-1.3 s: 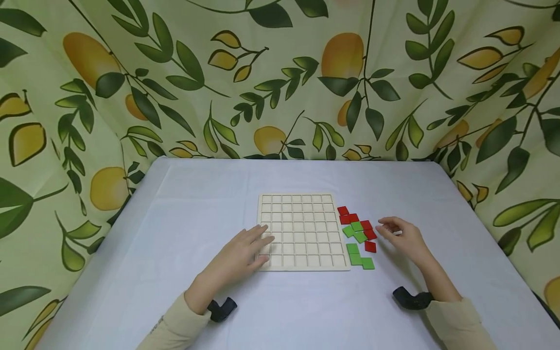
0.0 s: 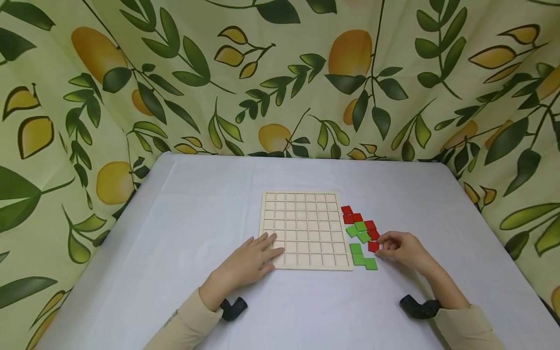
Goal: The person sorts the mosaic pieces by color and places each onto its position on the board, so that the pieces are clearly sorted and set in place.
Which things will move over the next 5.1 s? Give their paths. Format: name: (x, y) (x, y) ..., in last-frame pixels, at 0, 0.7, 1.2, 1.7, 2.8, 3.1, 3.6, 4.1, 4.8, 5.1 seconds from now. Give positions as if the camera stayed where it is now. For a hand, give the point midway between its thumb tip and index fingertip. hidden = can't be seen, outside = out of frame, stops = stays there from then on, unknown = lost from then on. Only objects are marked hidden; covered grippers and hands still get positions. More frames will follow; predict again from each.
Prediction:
red square mosaic tile: (374, 247) (374, 246) (373, 243) (363, 237) (343, 228) (338, 226) (331, 221) (321, 218) (311, 214) (305, 214)
right hand: (382, 251) (383, 251) (381, 249) (369, 242) (351, 233) (346, 230) (339, 225) (329, 223) (318, 219) (313, 218)

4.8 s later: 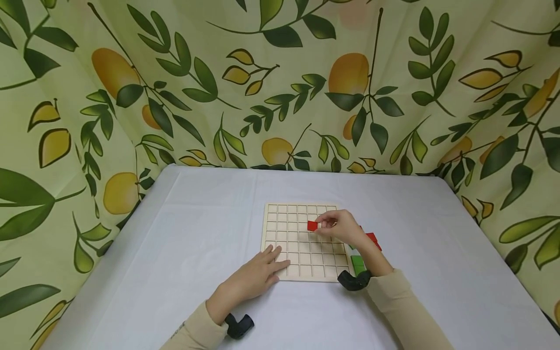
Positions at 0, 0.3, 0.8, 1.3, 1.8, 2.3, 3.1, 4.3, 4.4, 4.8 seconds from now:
red square mosaic tile: (312, 226) (307, 226) (300, 226) (292, 226) (284, 225) (275, 226) stops
right hand: (320, 230) (314, 230) (306, 230) (297, 230) (288, 228) (280, 229) (275, 229) (285, 231) (286, 232) (297, 235)

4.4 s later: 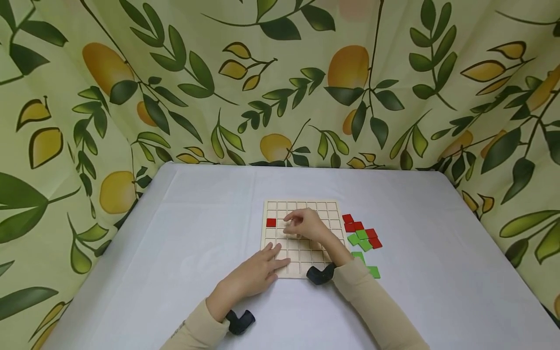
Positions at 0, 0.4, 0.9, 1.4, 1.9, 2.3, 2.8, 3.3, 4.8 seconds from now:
right hand: (286, 229) (297, 232) (312, 238) (328, 239) (343, 240) (353, 239) (368, 238) (375, 243) (384, 248)

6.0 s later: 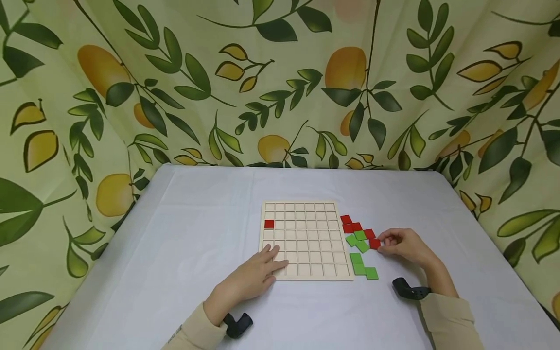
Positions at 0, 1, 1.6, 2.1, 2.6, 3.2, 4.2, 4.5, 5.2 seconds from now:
red square mosaic tile: (374, 244) (357, 228) (340, 226) (329, 223) (319, 223) (307, 225) (290, 224) (286, 226) (281, 224)
right hand: (383, 247) (365, 232) (350, 229) (338, 227) (327, 227) (313, 228) (296, 228) (292, 229) (286, 227)

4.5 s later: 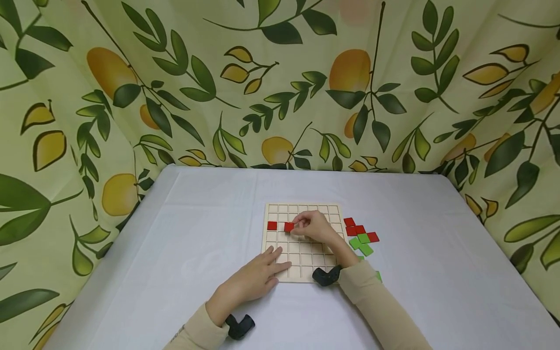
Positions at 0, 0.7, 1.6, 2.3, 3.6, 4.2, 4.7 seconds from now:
right hand: (295, 231) (289, 229) (287, 228) (289, 228) (323, 234) (343, 240) (355, 237)

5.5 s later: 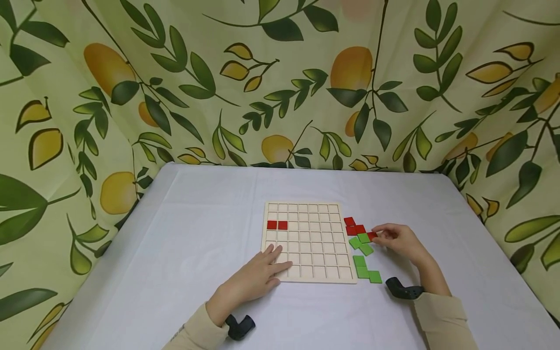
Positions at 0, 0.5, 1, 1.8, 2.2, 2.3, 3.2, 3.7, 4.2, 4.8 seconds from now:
red square mosaic tile: (372, 235) (372, 235) (373, 237) (372, 235) (368, 233) (366, 231) (350, 227) (342, 229) (333, 230) (325, 232)
right hand: (377, 238) (380, 239) (380, 239) (380, 238) (375, 235) (373, 234) (356, 229) (350, 230) (341, 233) (331, 236)

